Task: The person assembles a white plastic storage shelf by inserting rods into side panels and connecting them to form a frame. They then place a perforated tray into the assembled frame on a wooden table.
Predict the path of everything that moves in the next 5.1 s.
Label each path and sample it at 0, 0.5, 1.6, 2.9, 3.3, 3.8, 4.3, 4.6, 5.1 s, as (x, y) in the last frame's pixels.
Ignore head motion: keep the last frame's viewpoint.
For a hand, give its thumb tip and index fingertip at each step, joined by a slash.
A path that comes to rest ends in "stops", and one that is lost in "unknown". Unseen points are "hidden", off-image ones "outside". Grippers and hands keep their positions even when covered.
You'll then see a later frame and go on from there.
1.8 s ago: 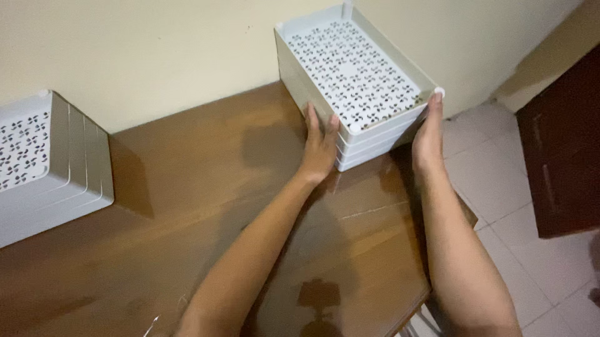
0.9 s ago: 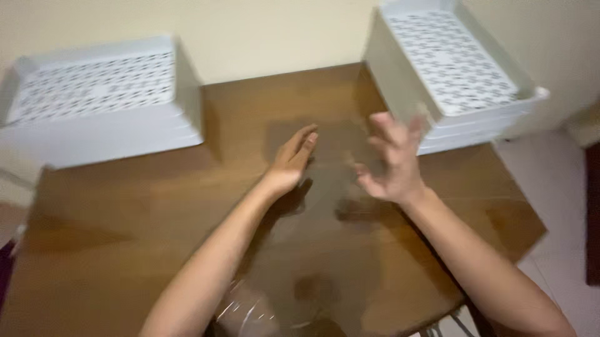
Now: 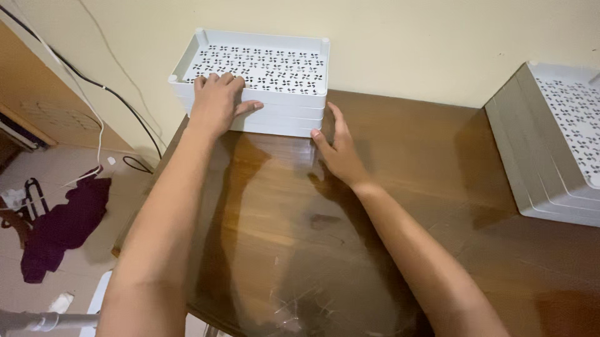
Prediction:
white perforated tray: (255, 70) (273, 93) (318, 81) (232, 93) (249, 89) (241, 96) (243, 98) (248, 106) (248, 104)
white perforated tray: (267, 112) (282, 142) (333, 148) (380, 108) (360, 115) stops
white perforated tray stack: (267, 126) (282, 154) (340, 170) stops
white plastic rod: hidden hidden hidden (374, 108) (374, 108) (374, 108) (365, 118) (364, 120) (339, 93)
left hand: (260, 107)/(238, 93) (285, 136)/(264, 127) (328, 134)/(310, 131) (241, 139)/(243, 142) (256, 145)/(242, 135) (260, 158)/(238, 126) (255, 159)/(242, 130) (266, 169)/(262, 147) (274, 167)/(268, 163)
right hand: (314, 130)/(329, 105) (345, 131)/(363, 102) (381, 151)/(431, 117) (404, 149)/(400, 131) (389, 156)/(386, 138) (382, 131)/(385, 112) (354, 123)/(350, 108) (351, 128)/(349, 114) (334, 90)/(330, 71)

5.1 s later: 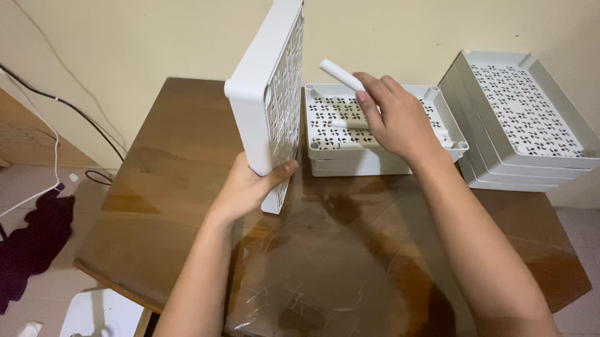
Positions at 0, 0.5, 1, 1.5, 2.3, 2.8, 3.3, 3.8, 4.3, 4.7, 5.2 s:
white perforated tray: (276, 103) (268, 104) (268, 103) (268, 102) (252, 104) (262, 102) (246, 99) (262, 94) (254, 91) (257, 88) (249, 93)
white plastic rod: (380, 96) (363, 105) (337, 106) (383, 94) (375, 92) (347, 104) (342, 78) (354, 93) (355, 79) (356, 79) (357, 74)
left hand: (294, 166)/(288, 162) (282, 127)/(214, 42) (272, 126)/(228, 57) (279, 125)/(235, 54) (259, 131)/(213, 55) (272, 124)/(221, 51) (261, 114)/(202, 50) (273, 120)/(223, 42) (277, 111)/(226, 52) (278, 117)/(237, 70) (278, 157)/(271, 151)
right hand: (360, 96)/(357, 79) (330, 102)/(328, 83) (328, 117)/(323, 91) (352, 90)/(330, 74) (380, 106)/(389, 75) (396, 110)/(415, 117) (423, 84)/(454, 80) (423, 115)/(447, 118) (415, 81)/(442, 86) (419, 91)/(436, 94) (414, 89)/(440, 44)

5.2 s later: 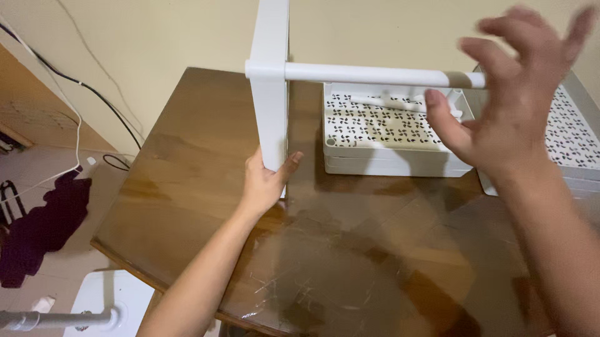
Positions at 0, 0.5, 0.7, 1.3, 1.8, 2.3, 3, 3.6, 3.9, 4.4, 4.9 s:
white perforated tray: (272, 89) (266, 88) (274, 90) (274, 95) (275, 91) (276, 91) (246, 83) (247, 88) (259, 91) (289, 96) (271, 96)
white plastic rod: (386, 76) (388, 54) (400, 60) (397, 65) (397, 67) (397, 68) hidden hidden hidden hidden hidden
white plastic rod: hidden (400, 152) (408, 150) (412, 153) (403, 142) (399, 179) (356, 202) (358, 199) (359, 197) (368, 209) (363, 198)
left hand: (296, 154)/(288, 148) (295, 143)/(288, 145) (298, 153)/(288, 159) (293, 160)/(291, 160) (293, 158)/(290, 163) (292, 162)/(281, 148) (277, 154)/(260, 135) (280, 153)/(261, 135) (286, 156)/(267, 139) (307, 169)/(294, 155) (295, 164)/(281, 151)
right hand: (440, 94)/(473, 50) (389, 141)/(387, 130) (385, 144)/(382, 144) (377, 153)/(382, 154) (364, 148)/(360, 128) (378, 173)/(372, 156) (333, 208)/(326, 185) (335, 206)/(330, 187) (355, 202)/(330, 184) (338, 211)/(335, 199) (349, 200)/(363, 196)

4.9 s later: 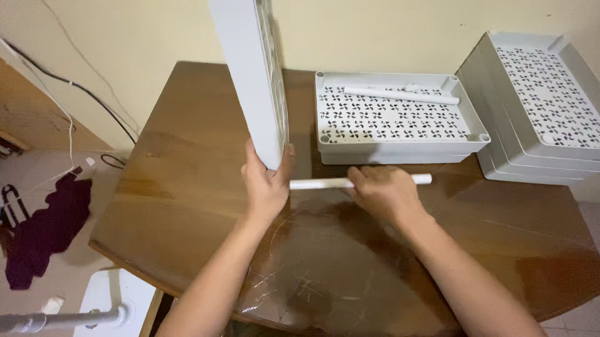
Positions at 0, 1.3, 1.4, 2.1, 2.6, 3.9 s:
white perforated tray: (257, 80) (267, 72) (268, 75) (249, 71) (245, 72) (251, 69)
white plastic rod: hidden outside (441, 1) (431, 6) (423, 10) (368, 42)
white plastic rod: (359, 183) (349, 199) (349, 197) (348, 190) (342, 176) (326, 174)
left hand: (287, 150)/(272, 137) (283, 154)/(271, 141) (288, 157)/(277, 143) (275, 152)/(265, 142) (277, 145)/(256, 129) (267, 141)/(242, 118)
right hand: (345, 185)/(359, 181) (344, 208)/(350, 206) (345, 206)/(348, 201) (348, 188)/(361, 193) (347, 190)/(350, 167) (457, 62)/(479, 29)

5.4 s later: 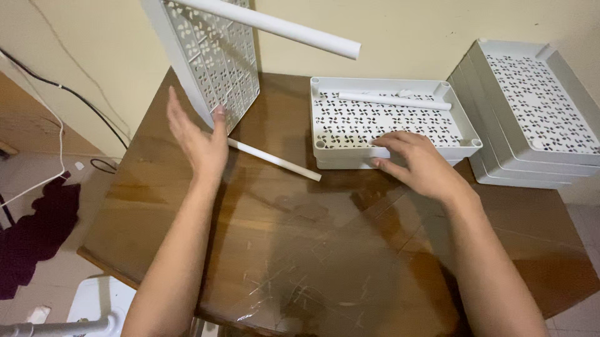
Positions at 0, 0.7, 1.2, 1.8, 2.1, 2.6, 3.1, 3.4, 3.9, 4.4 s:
white perforated tray: (388, 118) (386, 124) (378, 133) (366, 131) (353, 131) (346, 125) (344, 129) (342, 126) (323, 128) (320, 136)
white perforated tray stack: (366, 163) (392, 158) (437, 114) (437, 114) (437, 114) (437, 114) (437, 114) (437, 114) (421, 122) (392, 97)
pair of white plastic rods: (395, 101) (395, 101) (414, 117) (434, 112) (482, 135) (461, 162) (457, 161) (459, 158) (449, 138) (422, 122)
left hand: (219, 110)/(169, 89) (327, 145)/(313, 109) (303, 148)/(299, 118) (291, 148)/(291, 114) (278, 145)/(274, 110) (267, 148)/(262, 116) (270, 146)/(267, 116) (267, 141)/(261, 114) (244, 141)/(242, 112) (239, 146)/(237, 117)
right hand: (375, 163)/(376, 146) (366, 174)/(380, 154) (387, 112)/(377, 98) (418, 114)/(430, 82) (465, 127)/(474, 117) (449, 145)/(458, 135) (449, 147)/(457, 138) (451, 152)/(458, 134) (443, 156)/(445, 126) (410, 148)/(425, 140)

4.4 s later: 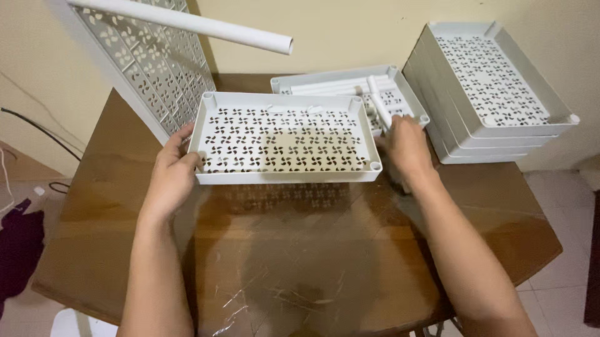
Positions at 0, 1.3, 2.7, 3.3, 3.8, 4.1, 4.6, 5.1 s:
white perforated tray: (284, 139) (290, 170) (305, 170) (326, 174) stops
pair of white plastic rods: (384, 114) (359, 93) (346, 93) stops
small white plastic hook: (316, 110) (316, 110) hidden (352, 145) (355, 147) (359, 151) (341, 164) (351, 170)
small white plastic hook: (279, 110) (279, 110) (279, 110) (279, 110) (316, 140) (316, 146) (318, 158) hidden
left hand: (198, 157)/(195, 126) (212, 167)/(214, 140) (230, 170)/(231, 141) (258, 176)/(245, 150) (314, 155)/(320, 145) (310, 151)/(314, 148) (322, 162)/(316, 139) (303, 229)/(299, 204)
right hand: (376, 141)/(390, 132) (334, 102)/(336, 90) (339, 110)/(335, 102) (351, 152)/(350, 142) (353, 159)/(356, 156) (355, 163)/(355, 159) (343, 169)/(347, 161) (347, 175)/(348, 165)

